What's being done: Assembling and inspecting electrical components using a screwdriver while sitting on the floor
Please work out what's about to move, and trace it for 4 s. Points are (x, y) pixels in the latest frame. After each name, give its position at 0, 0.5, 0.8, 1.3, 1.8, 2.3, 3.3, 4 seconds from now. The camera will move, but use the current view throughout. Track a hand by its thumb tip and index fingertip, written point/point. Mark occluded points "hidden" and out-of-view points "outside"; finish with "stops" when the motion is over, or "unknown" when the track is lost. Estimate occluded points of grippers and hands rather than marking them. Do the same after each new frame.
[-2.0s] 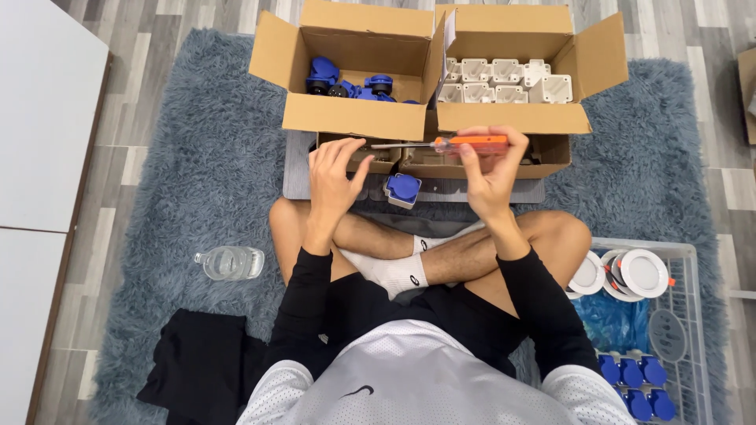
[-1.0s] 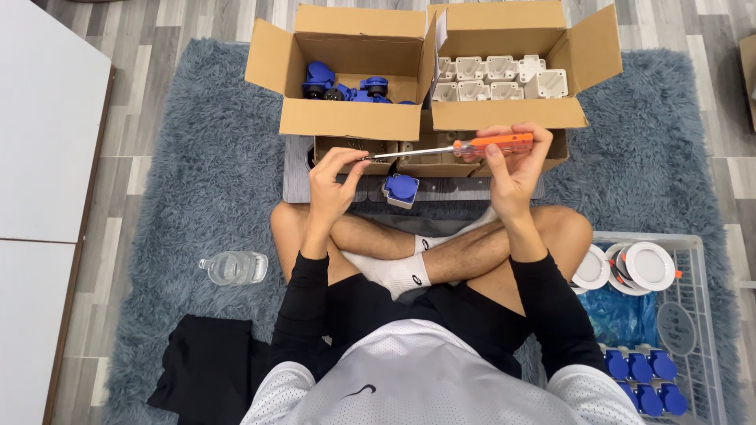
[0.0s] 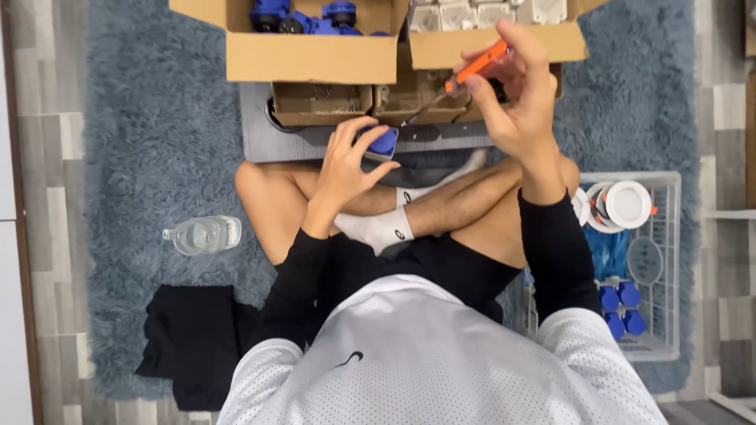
orange-handled screwdriver: (458, 81) (438, 87) (421, 90) (418, 89) (413, 89) (408, 94) stops
right hand: (467, 79)/(500, 24) (444, 90)/(462, 34) (435, 98)/(432, 37) (392, 96)/(412, 35) (410, 106)/(400, 39) (432, 105)/(391, 39) (405, 108)/(388, 47) (407, 113)/(386, 45)

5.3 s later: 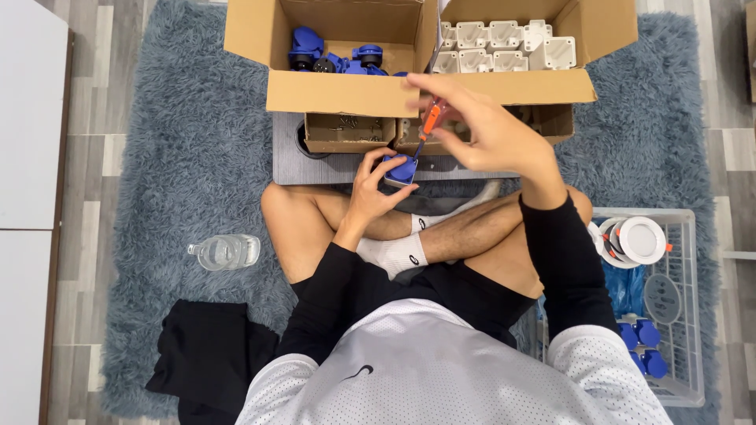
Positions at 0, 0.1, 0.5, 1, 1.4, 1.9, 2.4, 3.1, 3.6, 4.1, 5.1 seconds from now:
orange-handled screwdriver: (429, 123) (428, 123) (433, 122) (432, 121) (432, 126) (436, 133) (435, 134) (413, 119) (446, 123) (475, 180) (478, 183)
small metal screw: hidden hidden hidden hidden hidden hidden hidden hidden hidden (379, 184) (394, 203)
left hand: (413, 186)/(404, 161) (414, 186)/(404, 160) (413, 187)/(405, 161) (413, 187)/(404, 161) (413, 189)/(405, 163) (418, 186)/(407, 160) (418, 184)/(408, 160) (420, 182)/(412, 158) (406, 180)/(388, 157) (384, 190)/(379, 168) (395, 207)/(397, 201)
right hand: (442, 137)/(415, 77) (438, 136)/(414, 82) (409, 113)/(429, 83) (426, 135)/(419, 80) (420, 133)/(414, 88) (420, 135)/(435, 95) (427, 133)/(439, 98) (415, 128)/(432, 107) (462, 124)/(490, 105) (504, 178)/(533, 162) (501, 179)/(537, 144)

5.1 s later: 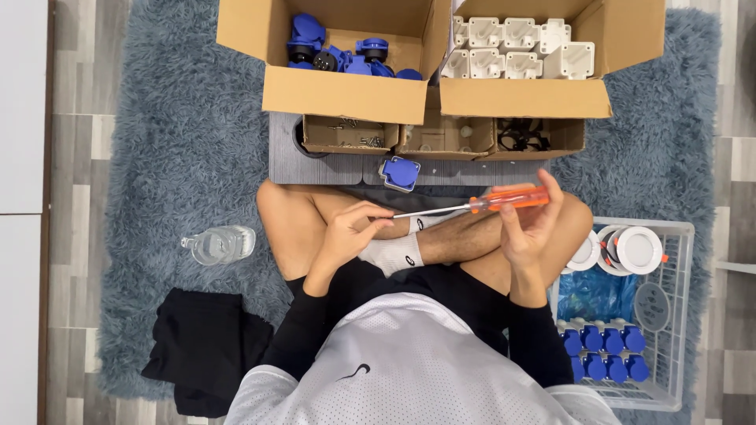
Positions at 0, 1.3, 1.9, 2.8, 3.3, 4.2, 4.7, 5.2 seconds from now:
orange-handled screwdriver: (477, 205) (345, 177) (370, 172) (378, 167) stops
small metal screw: (389, 217) (386, 184) hidden hidden hidden hidden hidden hidden
left hand: (390, 222)/(393, 216) (358, 181)/(314, 155) (391, 187)/(361, 152) (370, 168)/(383, 140) (362, 166)/(376, 139) (356, 168)/(376, 139) (366, 170)/(379, 139) (379, 171)/(375, 135)
right hand: (501, 204)/(542, 172) (401, 191)/(408, 173) (403, 193)/(405, 179) stops

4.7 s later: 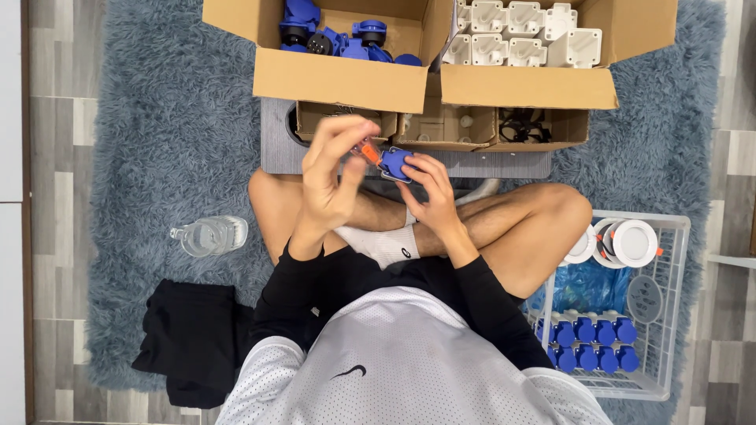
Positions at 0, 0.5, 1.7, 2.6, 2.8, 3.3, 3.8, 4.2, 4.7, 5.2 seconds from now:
orange-handled screwdriver: (370, 153) (369, 152) (369, 152) (371, 157) (374, 161) (377, 163) (378, 167) (377, 168) (356, 165) (327, 124)
left hand: (360, 158)/(374, 125) (373, 160)/(370, 120) (377, 161)/(374, 124) (373, 170)/(377, 135) (362, 165)/(378, 133) (366, 165)/(382, 136) (392, 180)/(389, 141) (393, 180)/(385, 141) (361, 177)/(356, 143) (323, 125)/(283, 107)

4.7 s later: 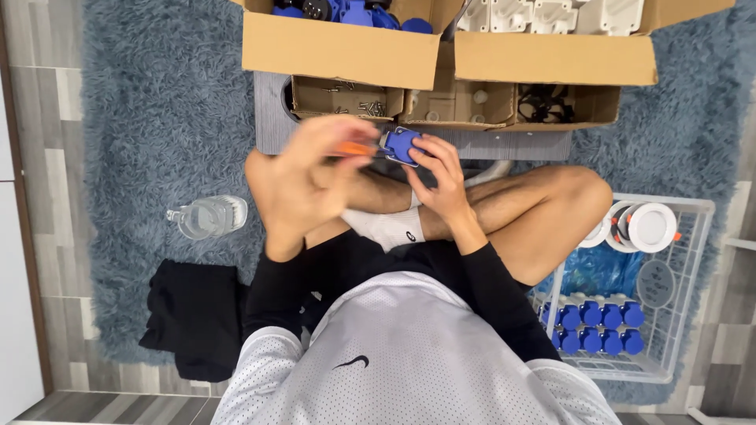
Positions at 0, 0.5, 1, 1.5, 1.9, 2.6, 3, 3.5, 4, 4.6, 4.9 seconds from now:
orange-handled screwdriver: (357, 149) (325, 101) (344, 96) (286, 161) (332, 204) (341, 212) (307, 203) (264, 200) (291, 180) (321, 161) (347, 160)
small metal screw: hidden hidden hidden hidden (428, 195) (423, 203) (409, 216) (367, 197) (378, 183) (390, 174) (396, 180)
left hand: (363, 162)/(356, 124) (321, 103)/(274, 83) (341, 100)/(302, 80) (264, 164)/(171, 158) (309, 205)/(240, 180) (322, 210)/(260, 185) (283, 204)/(206, 185) (242, 199)/(157, 191) (280, 181)/(199, 163) (315, 161)/(245, 134) (350, 160)/(302, 122)
right hand: (404, 162)/(410, 149) (403, 163)/(409, 151) (405, 160)/(410, 147) (407, 176)/(417, 153) (440, 196)/(419, 185) (427, 205)/(426, 198) (401, 228)/(403, 192) (408, 167)/(386, 152) (387, 158)/(399, 130) stops

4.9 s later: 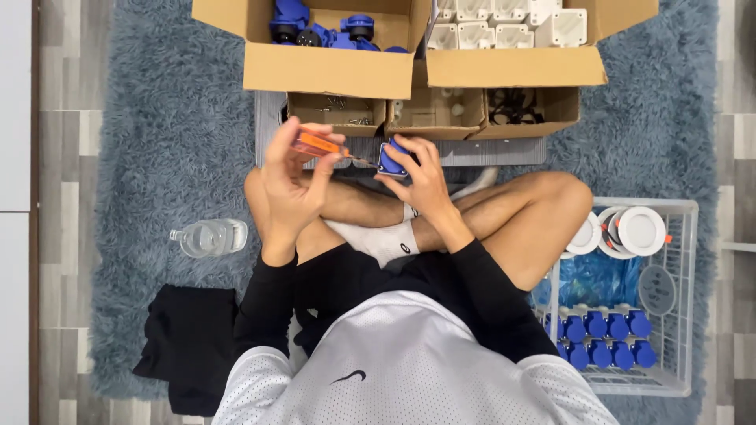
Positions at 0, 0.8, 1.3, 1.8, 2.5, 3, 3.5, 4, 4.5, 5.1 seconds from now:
orange-handled screwdriver: (332, 149) (370, 147) (370, 146) (373, 148) (371, 148) (367, 146) (368, 145) (365, 140) (369, 140) (374, 141)
left hand: (336, 153)/(292, 113) (353, 142)/(368, 105) (363, 146)/(377, 115) (367, 148)/(382, 116) (387, 158)/(380, 120) (382, 155)/(379, 118) (383, 153)/(379, 114) (378, 149)/(380, 112) (376, 153)/(378, 115) (370, 151)/(378, 113)

